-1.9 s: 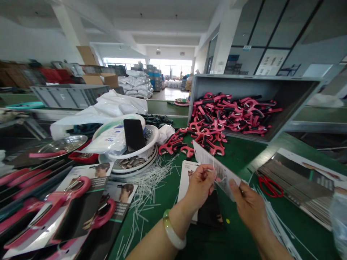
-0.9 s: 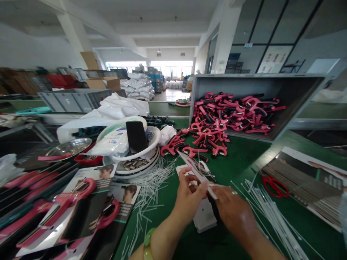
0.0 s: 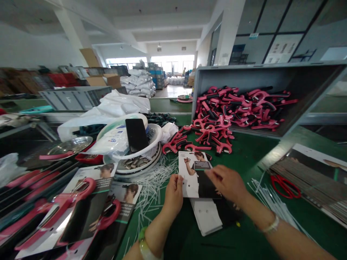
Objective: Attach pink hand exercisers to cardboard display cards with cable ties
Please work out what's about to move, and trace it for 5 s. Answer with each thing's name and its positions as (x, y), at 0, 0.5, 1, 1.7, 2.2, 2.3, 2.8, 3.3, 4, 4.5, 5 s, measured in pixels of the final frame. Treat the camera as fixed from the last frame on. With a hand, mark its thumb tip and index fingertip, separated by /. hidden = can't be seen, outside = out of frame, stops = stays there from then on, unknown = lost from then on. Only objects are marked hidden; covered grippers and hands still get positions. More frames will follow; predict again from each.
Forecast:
printed cardboard display card: (197, 176) (199, 176) (203, 177) (211, 182) (211, 186) stops
pink hand exerciser: hidden hidden hidden hidden (210, 177) (207, 184) (207, 184) (210, 184) (209, 184) (210, 185) (212, 188)
left hand: (181, 176)/(182, 182) (191, 187)/(189, 179) (195, 200)/(194, 180) (202, 212)/(201, 189) (206, 211)/(199, 183) (204, 206)/(192, 175) (200, 170)/(198, 164) (209, 170)/(212, 171) (207, 173)/(212, 176) (210, 179)/(211, 178) (212, 176)/(214, 178)
right hand: (206, 172)/(209, 177) (201, 153)/(204, 157) (199, 148)/(200, 145) (227, 132)/(232, 132) (221, 176)/(216, 171) (217, 186)/(212, 176) (213, 189)/(209, 188) (210, 177)/(209, 181) (209, 179)/(210, 183) (208, 179)/(209, 181) (209, 180)/(204, 178)

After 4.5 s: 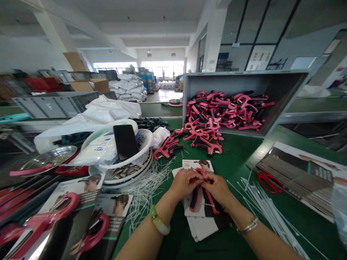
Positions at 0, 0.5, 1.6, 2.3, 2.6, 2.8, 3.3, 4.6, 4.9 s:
pink hand exerciser: (202, 188) (203, 191) (201, 191) (197, 187) (197, 187) (197, 187) (197, 187) (197, 187) (194, 185)
white cable tie: (206, 207) (206, 207) (206, 207) (195, 202) (191, 198) stops
white cable tie: (201, 179) (201, 178) (201, 185) (203, 189) hidden hidden hidden hidden hidden
left hand: (202, 182)/(203, 181) (202, 179)/(204, 181) (203, 182)/(198, 181) (183, 196)/(179, 193) (184, 196)/(187, 195) (186, 196)/(190, 196) (186, 196)/(190, 194) (190, 199)/(192, 200) (191, 199)/(193, 196)
right hand: (200, 182)/(201, 184) (200, 183)/(196, 181) (204, 193)/(202, 198) (205, 210)/(203, 212) (194, 197)/(194, 193) (192, 197)/(193, 197) (193, 196)/(193, 197) (195, 199)/(193, 202) (197, 195)/(196, 199)

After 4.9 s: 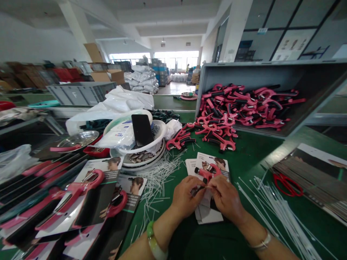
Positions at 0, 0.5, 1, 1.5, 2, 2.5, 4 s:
printed cardboard display card: (212, 181) (219, 182) (220, 183) (219, 183) (220, 186) stops
pink hand exerciser: (208, 177) (215, 180) (215, 179) (215, 179) (216, 181) (216, 182) (218, 182)
red scissors: (285, 183) (285, 183) (285, 183) (285, 183) (274, 176) (273, 181) (233, 195)
left hand: (204, 189)/(206, 187) (202, 189)/(199, 187) (206, 188)/(200, 182) (204, 186)/(199, 183) (203, 188)/(200, 186) (213, 189)/(211, 186) (213, 184)/(214, 188)
right hand: (211, 186)/(210, 190) (211, 190)/(209, 193) (209, 196)/(208, 200) (208, 199)/(207, 203) (269, 179)/(268, 180) (277, 189)/(271, 177) (241, 197)/(232, 191)

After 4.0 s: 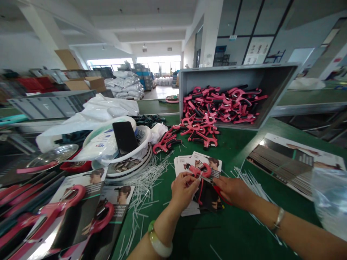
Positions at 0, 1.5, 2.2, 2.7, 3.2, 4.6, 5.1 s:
printed cardboard display card: (203, 181) (200, 180) (205, 183) (205, 183) (204, 183) (206, 184) (159, 196)
pink hand exerciser: (201, 177) (195, 177) (199, 179) (199, 179) (199, 180) (202, 181) (153, 196)
red scissors: (215, 186) (210, 185) (211, 186) (212, 186) (209, 181) (221, 185) (241, 164)
left hand: (196, 179)/(197, 183) (192, 187)/(190, 185) (193, 190)/(192, 186) (192, 190)/(191, 186) (192, 191)/(190, 188) (193, 192)/(189, 185) unknown
right hand: (221, 187)/(214, 183) (212, 200)/(205, 189) (213, 198)/(207, 191) (214, 201)/(207, 192) (208, 192)/(208, 190) (223, 196)/(213, 189) (241, 163)/(240, 167)

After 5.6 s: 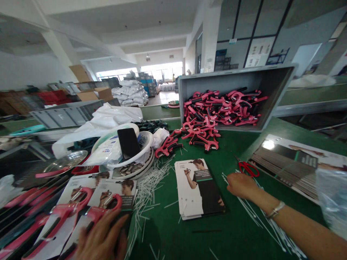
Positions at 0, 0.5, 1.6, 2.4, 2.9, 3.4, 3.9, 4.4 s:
printed cardboard display card: (106, 212) (111, 204) stops
printed cardboard display card: (198, 186) (197, 185) (196, 178) (200, 180) (206, 187) (190, 179) (176, 176) (172, 174)
white cable tie: hidden (231, 172) (205, 174) (196, 175) (194, 173) (191, 172) (188, 171) (189, 170)
left hand: (121, 232)/(127, 218) (190, 183)/(178, 175) (186, 175)/(183, 171) (195, 186)/(193, 175) (194, 190)/(196, 176) (182, 182)/(189, 180) (176, 180)/(177, 176) (175, 179)/(176, 174)
right hand: (232, 187)/(231, 187) (230, 171)/(231, 176) (211, 176)/(209, 173) (207, 181)/(201, 178) unknown

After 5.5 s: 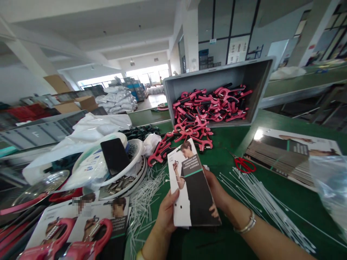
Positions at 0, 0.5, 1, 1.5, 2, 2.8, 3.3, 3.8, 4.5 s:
printed cardboard display card: (191, 184) (197, 186) (187, 180) (191, 188) (191, 188) (191, 191) (192, 189) (198, 193) (206, 177)
white cable tie: hidden (193, 175) hidden hidden hidden (185, 172) stops
white cable tie: hidden hidden hidden hidden (229, 176) (206, 205) (203, 206) (201, 201) (199, 183)
left hand: (180, 190)/(183, 181) (190, 191)/(185, 178) (182, 184)/(176, 175) (183, 190)/(175, 177) (183, 189)/(175, 177) (181, 187)/(178, 181) (182, 188)/(181, 186) (191, 197)/(192, 194) (201, 185)/(202, 184)
right hand: (189, 181)/(186, 174) (196, 179)/(195, 179) (226, 168)/(228, 171) (231, 181)/(228, 177) (236, 181)/(233, 179) (203, 204)/(196, 207) (202, 203)/(194, 208) (207, 211)/(198, 207) (212, 191)/(208, 181)

